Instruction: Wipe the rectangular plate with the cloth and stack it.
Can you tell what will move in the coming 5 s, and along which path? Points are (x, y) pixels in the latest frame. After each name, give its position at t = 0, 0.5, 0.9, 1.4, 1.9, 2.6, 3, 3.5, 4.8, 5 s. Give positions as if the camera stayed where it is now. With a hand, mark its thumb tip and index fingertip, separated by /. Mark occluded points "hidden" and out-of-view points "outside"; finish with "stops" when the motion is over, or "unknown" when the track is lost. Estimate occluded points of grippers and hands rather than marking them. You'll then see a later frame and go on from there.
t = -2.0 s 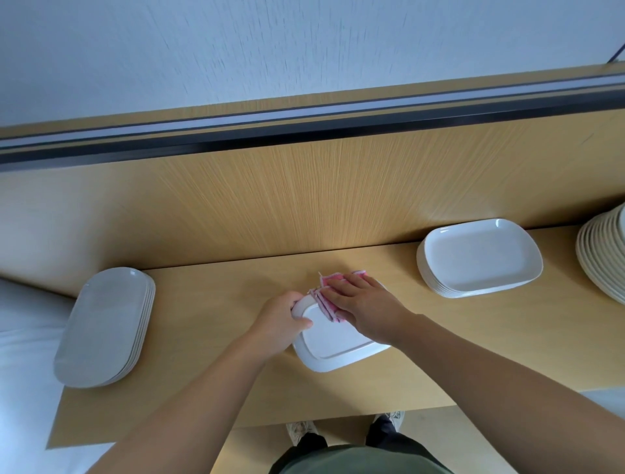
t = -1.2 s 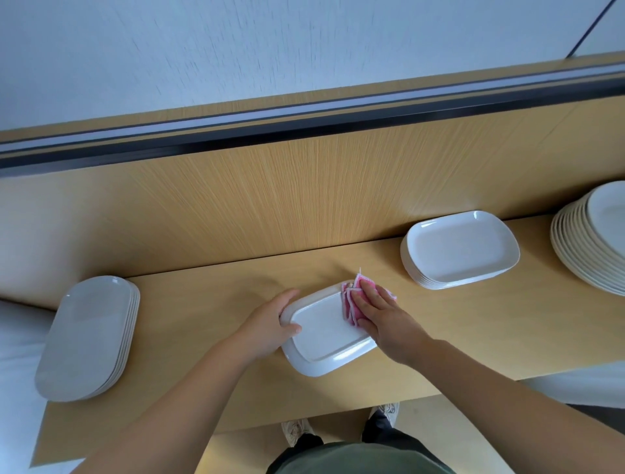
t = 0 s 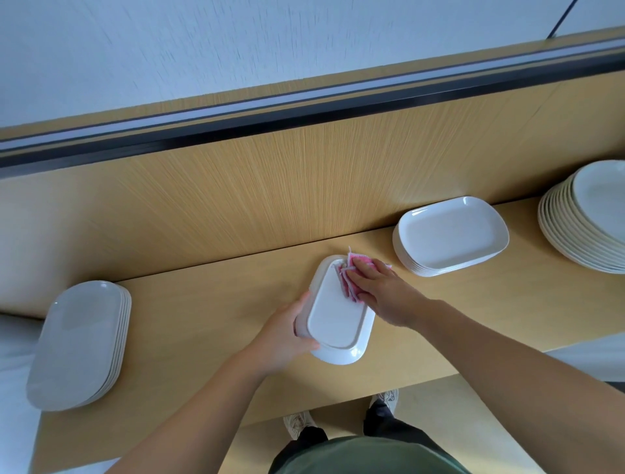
pink cloth: (357, 275) (364, 297) (360, 320) (360, 322) (356, 268) (349, 295) (344, 313) (379, 293) (196, 311) (183, 311)
white rectangular plate: (337, 310) (342, 310) (340, 300) (338, 298) (339, 298) (338, 294) (338, 292) (340, 276) (83, 351) (82, 344)
left hand: (323, 350)/(312, 291) (323, 353)/(311, 302) (333, 342)/(313, 293) (330, 342)/(311, 291) (328, 342)/(313, 292) (327, 341)/(314, 291) (328, 339)/(312, 288) (327, 314)/(320, 288) (53, 399)/(68, 378) (71, 398)/(83, 379)
right hand: (358, 289)/(348, 272) (360, 310)/(353, 286) (360, 339)/(350, 314) (362, 339)/(348, 314) (351, 285)/(343, 260) (343, 318)/(327, 291) (362, 349)/(335, 325) (390, 306)/(366, 297) (228, 316)/(186, 313) (215, 316)/(172, 314)

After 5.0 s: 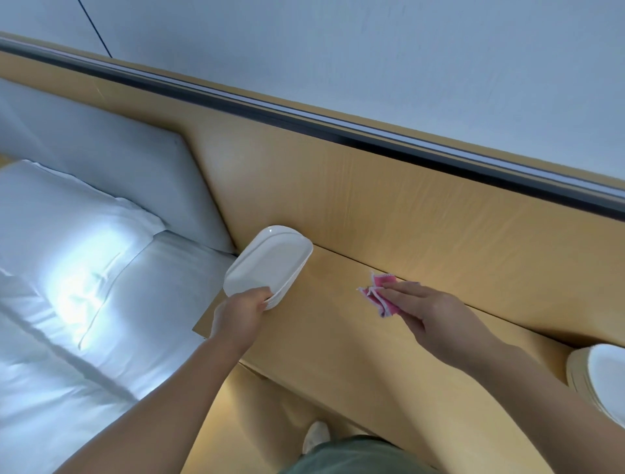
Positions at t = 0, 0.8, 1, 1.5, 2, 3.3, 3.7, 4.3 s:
pink cloth: (382, 294) (432, 309) (522, 335) outside outside (570, 361) (527, 352) (489, 359)
white rectangular plate: (610, 381) (610, 381) (610, 381) (610, 381) (618, 393) (456, 369) stops
left hand: (262, 299)/(269, 292) (328, 294)/(326, 288) (409, 316)/(403, 315) (588, 371)/(576, 353) (593, 368)/(597, 373) (421, 340)/(428, 342) (431, 349)/(425, 316) (430, 375)/(427, 320)
right hand: (400, 314)/(377, 291) (447, 332)/(429, 305) (534, 352)/(516, 329) outside outside (585, 382)/(565, 356) (546, 367)/(530, 358) (476, 373)/(466, 348)

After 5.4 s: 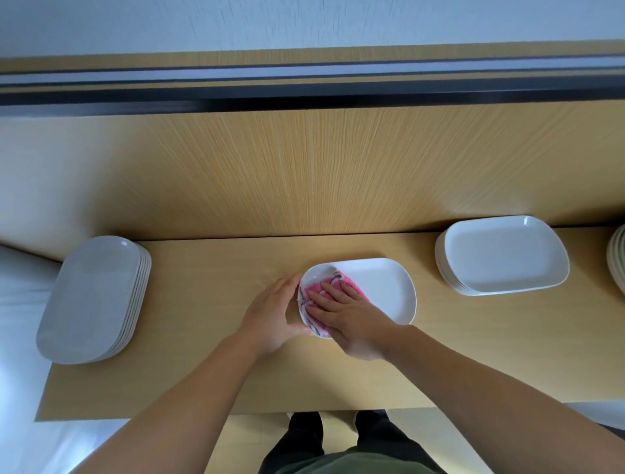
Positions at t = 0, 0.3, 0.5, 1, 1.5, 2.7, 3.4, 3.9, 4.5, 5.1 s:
pink cloth: (330, 299) (332, 307) (345, 315) (393, 313) (389, 281) (450, 272) (416, 290) (351, 275) (347, 277) (382, 282)
white rectangular plate: (357, 296) (358, 298) (358, 300) (359, 302) (357, 301) (374, 286) (373, 323) (367, 324) (364, 321) (369, 328)
left hand: (321, 330)/(306, 274) (317, 327)/(307, 271) (315, 326)/(307, 268) (313, 325)/(309, 268) (320, 346)/(318, 311) (325, 261)/(324, 284) (326, 289)/(324, 291) (321, 307)/(332, 289) (319, 308)/(322, 292) (324, 319)/(331, 282)
right hand: (322, 319)/(304, 299) (329, 334)/(310, 316) (346, 341)/(325, 329) (410, 328)/(383, 330) (391, 298)/(383, 289) (460, 288)/(444, 262) (425, 301)/(406, 281) (350, 295)/(337, 279) (347, 297)/(334, 278) (381, 296)/(369, 276)

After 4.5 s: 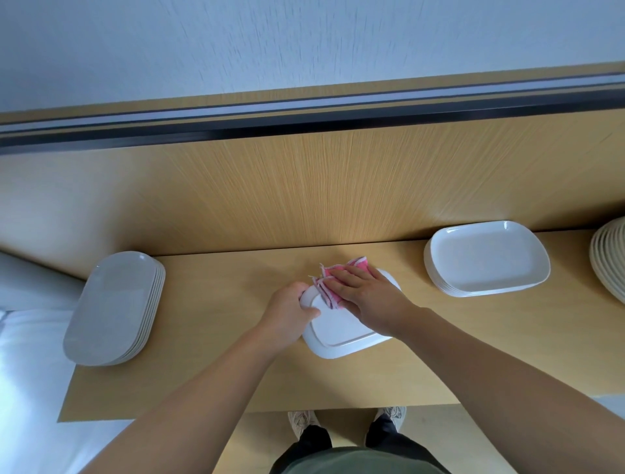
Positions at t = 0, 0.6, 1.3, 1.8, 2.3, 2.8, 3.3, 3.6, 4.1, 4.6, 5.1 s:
pink cloth: (341, 281) (374, 286) (396, 297) (381, 281) (395, 295) (389, 314) (387, 341) (388, 331) (387, 282) (384, 285) (376, 319)
white rectangular plate: (351, 314) (353, 321) (353, 322) (356, 317) (359, 318) (366, 313) (368, 311) stops
left hand: (316, 310)/(318, 295) (320, 320)/(327, 287) (326, 355)/(327, 304) (334, 352)/(339, 301) (340, 360)/(334, 307) (350, 356)/(349, 312) (355, 354)/(343, 305) stops
right hand: (340, 299)/(329, 284) (373, 298)/(362, 281) (389, 312)/(384, 294) (383, 293)/(369, 277) (388, 310)/(384, 284) (386, 332)/(376, 304) (389, 364)/(373, 339) (380, 348)/(375, 320) (380, 293)/(376, 270) (367, 302)/(364, 275) (374, 343)/(356, 315)

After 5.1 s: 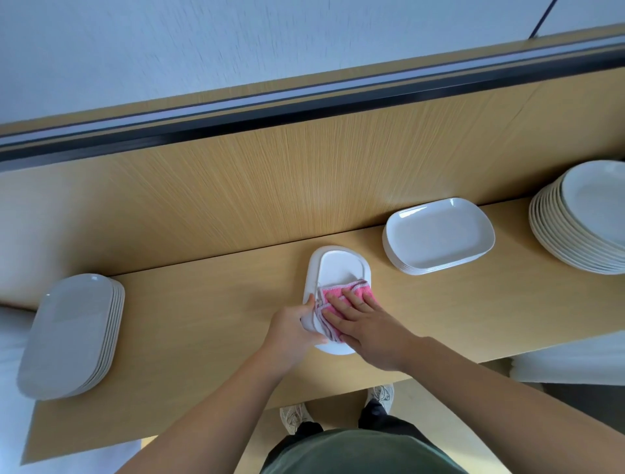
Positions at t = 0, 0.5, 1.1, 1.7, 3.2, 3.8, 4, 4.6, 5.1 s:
pink cloth: (341, 307) (352, 314) (369, 269) (233, 285) (314, 270) (489, 254) (497, 252) (499, 232) (400, 251)
white rectangular plate: (337, 298) (336, 293) (324, 270) (155, 291) (74, 330) stops
white rectangular plate: (440, 233) (440, 233) (440, 233) (440, 233) (440, 233) (441, 233) (440, 233) (411, 232) (340, 278)
left hand: (328, 343)/(312, 297) (325, 336)/(312, 289) (307, 291)/(310, 285) (117, 350)/(125, 334) (234, 284)/(234, 273) (394, 236)/(387, 232) (389, 241)/(395, 242) (354, 241)/(360, 232) (282, 285)/(290, 275)
right hand: (339, 330)/(323, 306) (366, 335)/(340, 326) (386, 273)/(357, 262) (255, 279)/(220, 281) (336, 273)/(307, 264) (503, 264)/(484, 253) (511, 259)/(490, 245) (515, 238)/(494, 225) (416, 254)/(398, 254)

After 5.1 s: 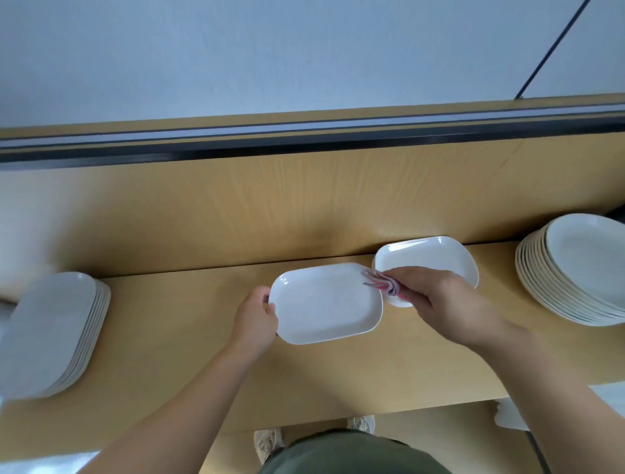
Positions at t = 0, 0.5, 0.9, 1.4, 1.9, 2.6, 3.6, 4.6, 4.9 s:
pink cloth: (384, 282) (317, 302) (301, 296) (307, 308) (279, 311) (266, 331) (308, 305) (336, 329) (334, 345)
white rectangular plate: (325, 303) (295, 329) (294, 331) (296, 330) (294, 325) (294, 322) (295, 323) stops
left hand: (267, 304)/(277, 295) (242, 327)/(252, 321) (243, 330)/(250, 317) (258, 358)/(248, 308) (255, 355)/(247, 308) (255, 349)/(248, 303) (255, 359)/(253, 343) (274, 356)/(275, 337) (269, 366)/(271, 349)
right hand: (399, 287)/(381, 285) (334, 307)/(313, 296) (318, 299)/(295, 291) (291, 327)/(295, 302) (270, 335)/(264, 305) (257, 360)/(250, 340) (326, 329)/(304, 326) (336, 357)/(328, 344) (336, 354)/(321, 347)

